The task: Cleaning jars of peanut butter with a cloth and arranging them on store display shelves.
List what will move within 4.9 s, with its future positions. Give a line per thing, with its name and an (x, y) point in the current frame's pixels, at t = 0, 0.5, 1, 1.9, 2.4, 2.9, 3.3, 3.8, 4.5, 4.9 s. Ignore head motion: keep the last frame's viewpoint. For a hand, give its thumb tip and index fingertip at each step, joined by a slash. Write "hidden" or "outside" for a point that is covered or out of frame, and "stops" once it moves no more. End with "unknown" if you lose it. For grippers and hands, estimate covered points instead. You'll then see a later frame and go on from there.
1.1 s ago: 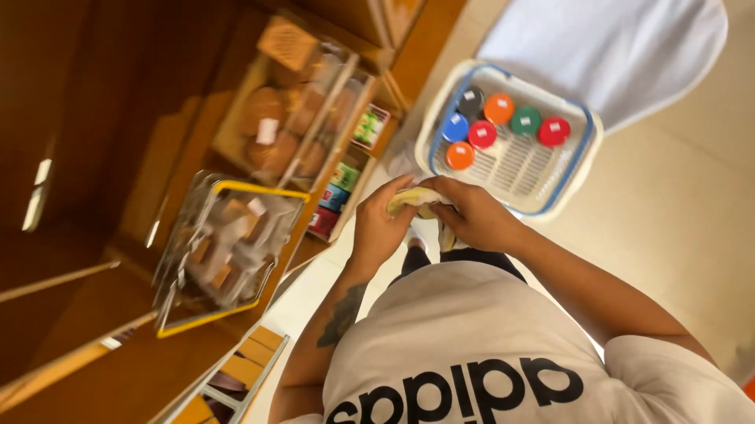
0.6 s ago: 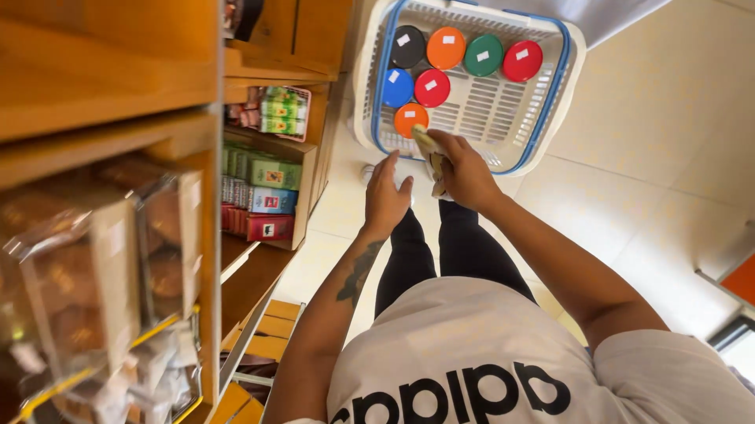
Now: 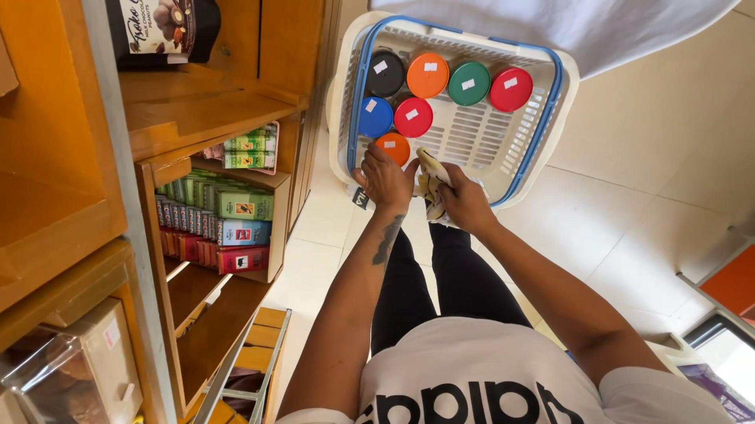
orange-lidded peanut butter jar: (392, 150) (401, 152) (396, 178) (301, 252) (293, 272) (283, 291) (305, 311) (245, 320) (222, 354) (117, 418)
yellow and white patterned cloth: (433, 184) (443, 169) (399, 176) outside outside outside outside outside outside outside
left hand: (418, 159)/(372, 143) (417, 172)/(380, 148) (401, 258)/(355, 200) outside outside outside outside outside outside outside
right hand: (439, 189)/(435, 163) (452, 175)/(449, 148) (403, 174)/(394, 160) outside outside outside outside outside outside outside

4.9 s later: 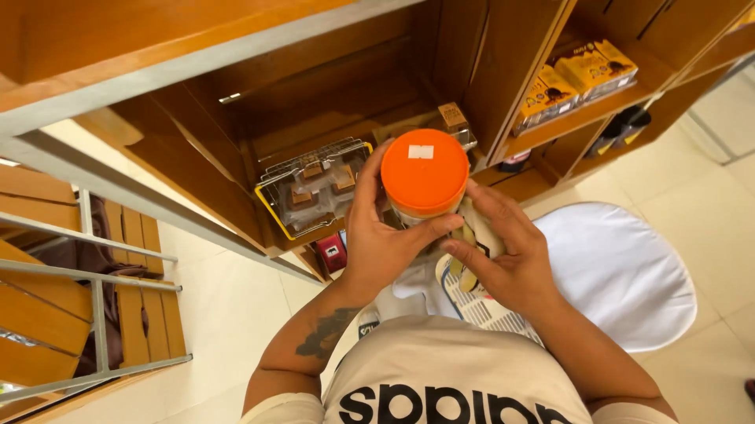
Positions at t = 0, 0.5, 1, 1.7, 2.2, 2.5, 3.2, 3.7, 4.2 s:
orange-lidded peanut butter jar: (425, 180) (424, 19) outside outside outside outside outside hidden hidden
yellow and white patterned cloth: (474, 239) (453, 157) (341, 45) (308, 50) (313, 78) (315, 73) (436, 207) (484, 310) (521, 324)
left hand: (465, 226)/(394, 143) (434, 139)/outside outside outside outside outside (443, 182)/(440, 138) (499, 283)/(508, 264) (527, 303)/(532, 283)
right hand: (442, 243)/(468, 187) (415, 133)/(469, 48) (302, 18)/outside (283, 38)/outside (289, 49)/outside (287, 34)/outside (428, 201)/(411, 161) (481, 296)/(485, 279) (528, 312)/(525, 291)

